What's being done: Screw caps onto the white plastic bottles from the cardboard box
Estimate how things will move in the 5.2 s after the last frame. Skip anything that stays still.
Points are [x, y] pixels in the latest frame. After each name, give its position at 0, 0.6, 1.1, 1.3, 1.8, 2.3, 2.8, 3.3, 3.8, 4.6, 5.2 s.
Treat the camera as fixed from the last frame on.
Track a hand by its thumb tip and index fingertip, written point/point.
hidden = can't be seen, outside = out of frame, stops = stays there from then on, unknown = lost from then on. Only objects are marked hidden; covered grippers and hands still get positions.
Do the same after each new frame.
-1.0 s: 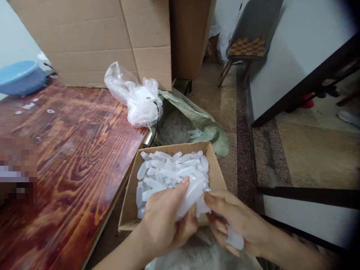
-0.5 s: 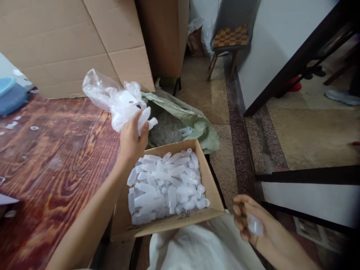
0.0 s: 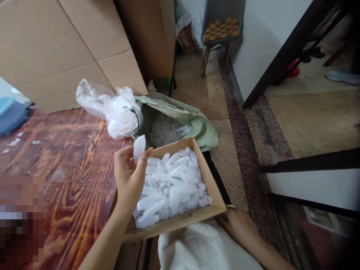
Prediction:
white plastic bottle: [139, 149] [150, 196] [158, 220] [155, 219] [149, 223] [161, 200] hidden hidden hidden hidden hidden
white plastic bottle: hidden hidden hidden hidden hidden hidden hidden hidden [193, 191] [181, 223] [171, 222]
white plastic bottle: hidden hidden hidden hidden hidden hidden hidden hidden [192, 203] [178, 233] [167, 236]
translucent plastic cap: hidden [217, 208] [187, 225] [182, 219] [166, 226] [175, 193] hidden hidden hidden hidden hidden
translucent plastic cap: hidden hidden hidden hidden hidden hidden [230, 186] [226, 184] [214, 184] [193, 223] [185, 222]
left hand: [148, 153]/[137, 148] [161, 202]/[138, 180] [167, 222]/[156, 207] [162, 214]/[163, 207] [145, 206]/[148, 222] [162, 196]/[163, 187] [191, 186]/[195, 170] [189, 185]/[195, 171] [194, 206]/[193, 173] [179, 253]/[191, 190] [170, 246]/[181, 190]
right hand: [218, 214]/[216, 212] [221, 215]/[217, 204] [197, 235]/[183, 224] [187, 229]/[175, 220] [186, 233]/[169, 215] [192, 204]/[183, 190] [232, 176]/[223, 176] [229, 177]/[224, 178] [212, 184]/[204, 179] [194, 252]/[194, 219] [189, 252]/[183, 215]

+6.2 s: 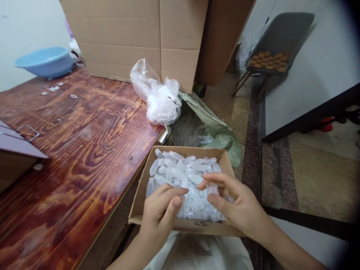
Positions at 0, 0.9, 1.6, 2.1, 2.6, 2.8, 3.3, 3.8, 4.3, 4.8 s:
white plastic bottle: [181, 201] [196, 226] [218, 237] hidden hidden hidden hidden hidden hidden hidden
white plastic bottle: hidden hidden hidden hidden [208, 204] [219, 215] [218, 223] [200, 140] hidden hidden
translucent plastic cap: [212, 191] [209, 227] [228, 243] hidden hidden hidden hidden hidden hidden hidden
translucent plastic cap: hidden hidden hidden hidden [229, 208] [233, 215] [234, 228] [211, 140] hidden hidden
left hand: [181, 198]/[188, 195] [197, 205]/[203, 190] [216, 223]/[224, 207] [181, 190]/[186, 192] [211, 208]/[212, 201] [226, 208]/[216, 226] [226, 199]/[204, 217] [204, 150]/[200, 149] [191, 202]/[194, 198] [188, 191]/[187, 183]
right hand: [204, 195]/[202, 182] [214, 241]/[207, 226] [217, 243]/[214, 235] unknown

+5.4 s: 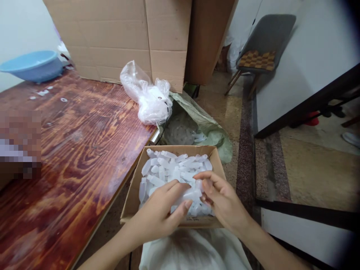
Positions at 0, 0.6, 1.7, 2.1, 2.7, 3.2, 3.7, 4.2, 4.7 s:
white plastic bottle: [188, 197] [193, 214] hidden hidden hidden hidden hidden hidden hidden
white plastic bottle: hidden hidden hidden [204, 195] [203, 207] [204, 210] [203, 154] hidden hidden
translucent plastic cap: [200, 185] [207, 212] hidden hidden hidden hidden hidden hidden hidden
translucent plastic cap: hidden hidden [228, 201] [218, 192] [221, 209] [220, 215] [214, 153] hidden hidden
translucent plastic cap: hidden hidden hidden hidden hidden hidden hidden [240, 190] [226, 202]
left hand: [189, 202]/[192, 194] [194, 202]/[176, 219] [184, 175]/[175, 175] [207, 202]/[209, 196] [203, 186]/[197, 207] [203, 186]/[191, 207] [201, 159]/[201, 156] [192, 183]/[202, 181] [211, 185]/[205, 198]
right hand: [202, 180]/[196, 180] [210, 228]/[208, 214] [228, 199]/[218, 199] [220, 198]/[214, 191] [225, 213]/[219, 212] [237, 268]/[219, 201] [225, 193]/[220, 191] [240, 192]/[235, 184] [231, 215]/[224, 205]

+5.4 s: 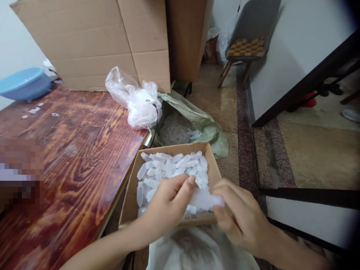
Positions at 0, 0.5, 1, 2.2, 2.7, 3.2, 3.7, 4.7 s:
white plastic bottle: hidden hidden hidden [184, 213] [190, 204] hidden hidden hidden
translucent plastic cap: hidden hidden [190, 188] [199, 216] [201, 204] hidden hidden hidden
translucent plastic cap: hidden hidden hidden hidden hidden hidden [191, 195] [189, 205]
left hand: [191, 178]/[190, 201] [179, 179]/[181, 177] [187, 188]/[183, 186] [179, 193]/[180, 210] [190, 207]/[196, 194] [181, 161]/[180, 159] [183, 167]/[180, 166] [180, 198]/[180, 217]
right hand: [214, 208]/[213, 209] [188, 191]/[191, 191] [191, 193]/[188, 189] [213, 263]/[197, 205] [204, 185]/[201, 194] unknown

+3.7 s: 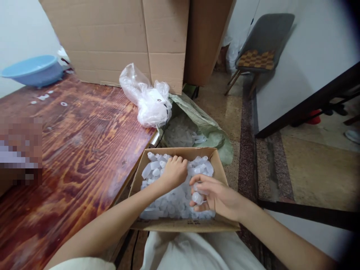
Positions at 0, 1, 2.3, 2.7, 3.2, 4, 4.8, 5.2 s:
white plastic bottle: hidden [190, 214] [187, 223] [193, 242] [186, 147] hidden hidden hidden
white plastic bottle: hidden hidden hidden hidden hidden [204, 196] [207, 229] [206, 230]
translucent plastic cap: [197, 198] [200, 209] [198, 224] [207, 245] [198, 143] hidden hidden hidden
translucent plastic cap: hidden hidden hidden hidden [219, 197] [223, 197] [222, 228] [221, 231]
left hand: [187, 170]/[184, 168] [190, 200]/[188, 219] [187, 215]/[180, 234] [192, 223]/[181, 242] [193, 163]/[188, 154] [208, 206]/[212, 193] [210, 209]/[216, 197] [209, 210]/[216, 200]
right hand: [193, 185]/[190, 185] [205, 209]/[203, 202] [215, 214]/[203, 206] outside/[202, 221] [217, 198]/[206, 193] [224, 201]/[217, 189] [233, 247]/[220, 224] outside/[217, 225]

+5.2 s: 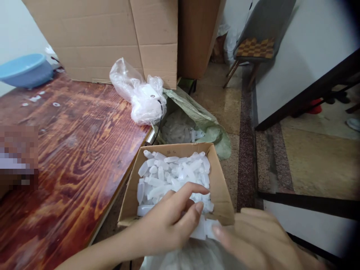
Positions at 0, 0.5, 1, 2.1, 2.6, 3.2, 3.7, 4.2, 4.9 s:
white plastic bottle: [198, 228] [205, 207] hidden hidden hidden hidden hidden hidden hidden
white plastic bottle: hidden hidden hidden [188, 225] [169, 128] hidden hidden hidden hidden
translucent plastic cap: [213, 229] [217, 206] hidden hidden hidden hidden hidden hidden hidden
translucent plastic cap: hidden hidden [225, 189] [209, 231] [180, 128] hidden hidden hidden hidden
left hand: [202, 208]/[210, 197] [200, 188]/[210, 176] [180, 193]/[182, 194] [198, 200]/[191, 226] [176, 141]/[173, 138] [187, 182]/[188, 168] [179, 165]/[188, 162] [195, 174]/[189, 168] [189, 174]/[182, 171]
right hand: outside/[209, 224] [210, 206]/[213, 212] [223, 195]/[217, 185] outside/[210, 217] [188, 200]/[189, 192] [181, 206]/[181, 202] [201, 174]/[200, 176] [203, 171]/[202, 173] [198, 179]/[197, 181]

